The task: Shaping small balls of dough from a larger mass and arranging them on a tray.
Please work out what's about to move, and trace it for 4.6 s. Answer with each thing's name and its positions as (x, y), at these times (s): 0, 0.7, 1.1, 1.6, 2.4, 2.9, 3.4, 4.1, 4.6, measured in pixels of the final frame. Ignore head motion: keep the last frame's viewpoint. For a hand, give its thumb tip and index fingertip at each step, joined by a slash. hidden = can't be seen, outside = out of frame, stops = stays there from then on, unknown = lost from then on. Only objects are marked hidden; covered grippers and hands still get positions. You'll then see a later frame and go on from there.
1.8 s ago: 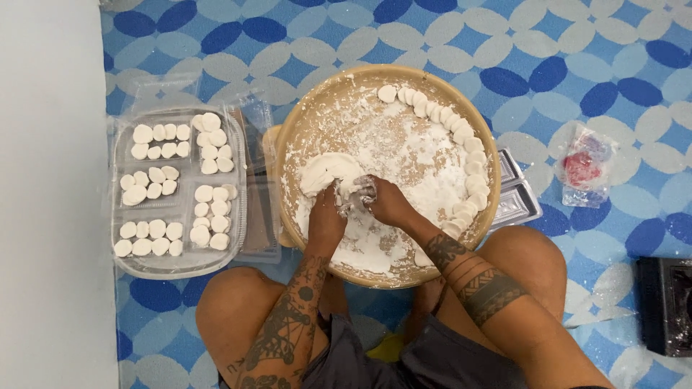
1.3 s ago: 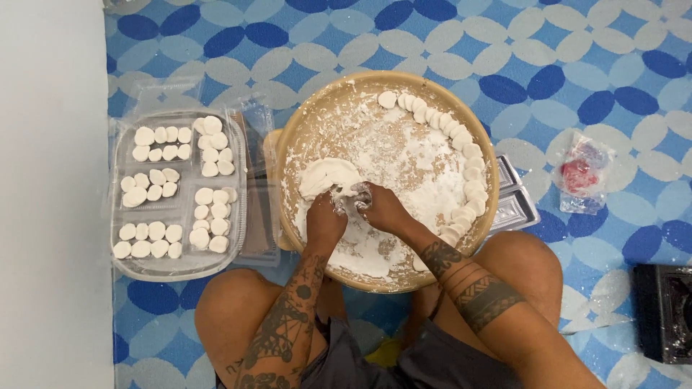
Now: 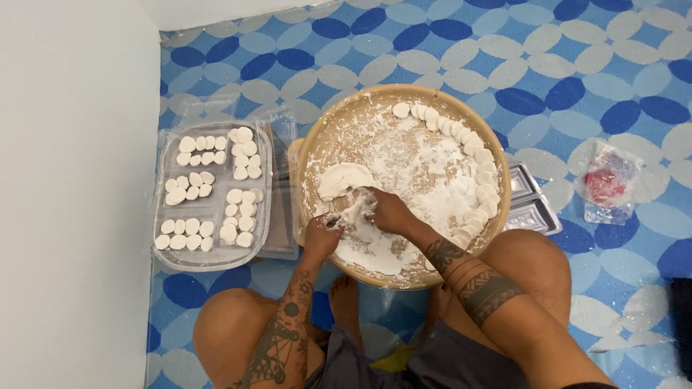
small piece of white dough: (358, 205) (378, 193) (375, 181) (352, 176) (367, 180) (372, 184) (404, 199) (421, 189) (413, 202)
left hand: (345, 226)/(345, 222) (372, 204)/(377, 192) (377, 193)/(378, 184) (364, 179)/(358, 172) (360, 196)/(363, 185) (370, 194)/(372, 182) (398, 197)/(399, 197) (425, 203)/(415, 180) (414, 208)/(406, 189)
right hand: (361, 215)/(362, 191) (381, 199)/(379, 191) (392, 178)/(388, 176) (405, 171)/(405, 171) (378, 180)/(375, 177) (374, 187)/(374, 186) (412, 195)/(407, 197) (439, 182)/(439, 175) (412, 197)/(416, 189)

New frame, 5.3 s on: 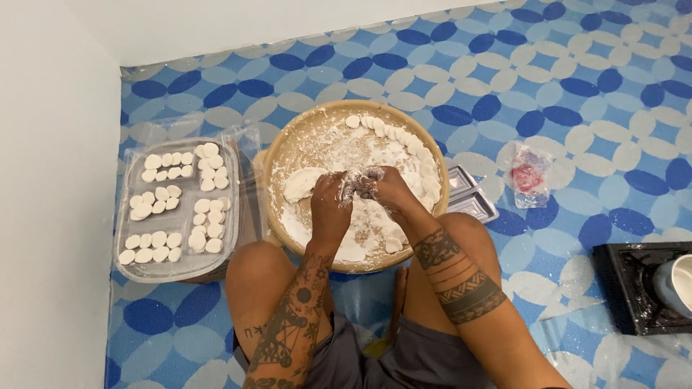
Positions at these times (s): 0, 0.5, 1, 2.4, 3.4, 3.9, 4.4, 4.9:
small piece of white dough: (353, 182) (351, 189) (358, 182) (363, 173) (355, 170) (359, 170) (361, 169) (369, 177)
left hand: (349, 188)/(349, 176) (356, 193)/(350, 175) (361, 182)/(355, 173) (362, 178)/(357, 165) (351, 178)/(351, 178) (364, 181)/(358, 169) (358, 179)/(353, 172) (360, 184)/(360, 180)
right hand: (355, 177)/(358, 181) (354, 174)/(349, 183) (363, 175)/(361, 175) (367, 170)/(362, 175) (362, 170)/(362, 181) (366, 168)/(361, 181) (376, 172)/(366, 158) (369, 179)/(372, 174)

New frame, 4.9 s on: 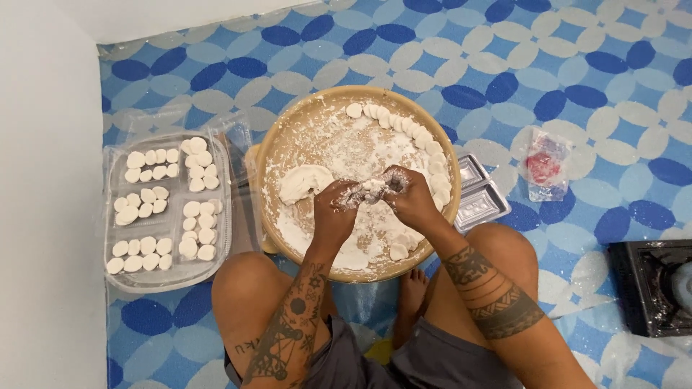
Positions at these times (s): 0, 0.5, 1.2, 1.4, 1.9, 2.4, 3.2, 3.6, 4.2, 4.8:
left hand: (362, 194)/(362, 189) (369, 203)/(362, 184) (361, 197)/(358, 185) (365, 185)/(366, 177) (369, 178)/(370, 167) (371, 195)/(364, 177) (362, 194)/(367, 187) (368, 187)/(361, 173) (363, 191)/(357, 174) (366, 205)/(372, 185)
right hand: (372, 190)/(376, 185) (390, 179)/(385, 183) (368, 189)/(361, 182) (371, 188)/(366, 187) (378, 174)/(367, 179) (391, 176)/(385, 178) (383, 186)/(377, 191) (385, 164)/(377, 164) (385, 180)/(378, 175) (386, 186)/(388, 180)

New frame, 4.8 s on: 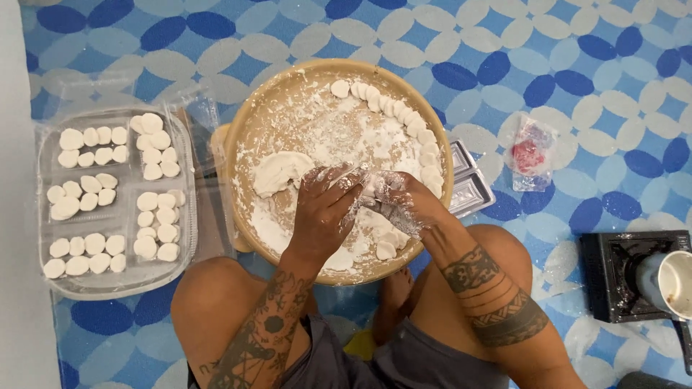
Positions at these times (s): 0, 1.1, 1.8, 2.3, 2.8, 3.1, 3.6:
small piece of white dough: (367, 188) (356, 180) (371, 199) (343, 236) (306, 224) (316, 203) (345, 182)
left hand: (356, 209)/(363, 188) (362, 201)/(356, 178) (370, 237)/(366, 203) (340, 245)/(338, 227) (311, 227)/(294, 208) (320, 209)/(311, 199) (342, 196)/(337, 183)
right hand: (377, 185)/(378, 176) (369, 180)/(366, 167) (385, 194)/(383, 171) (367, 226)/(354, 232) (316, 226)/(307, 223) (328, 196)/(319, 199) (353, 177)/(345, 180)

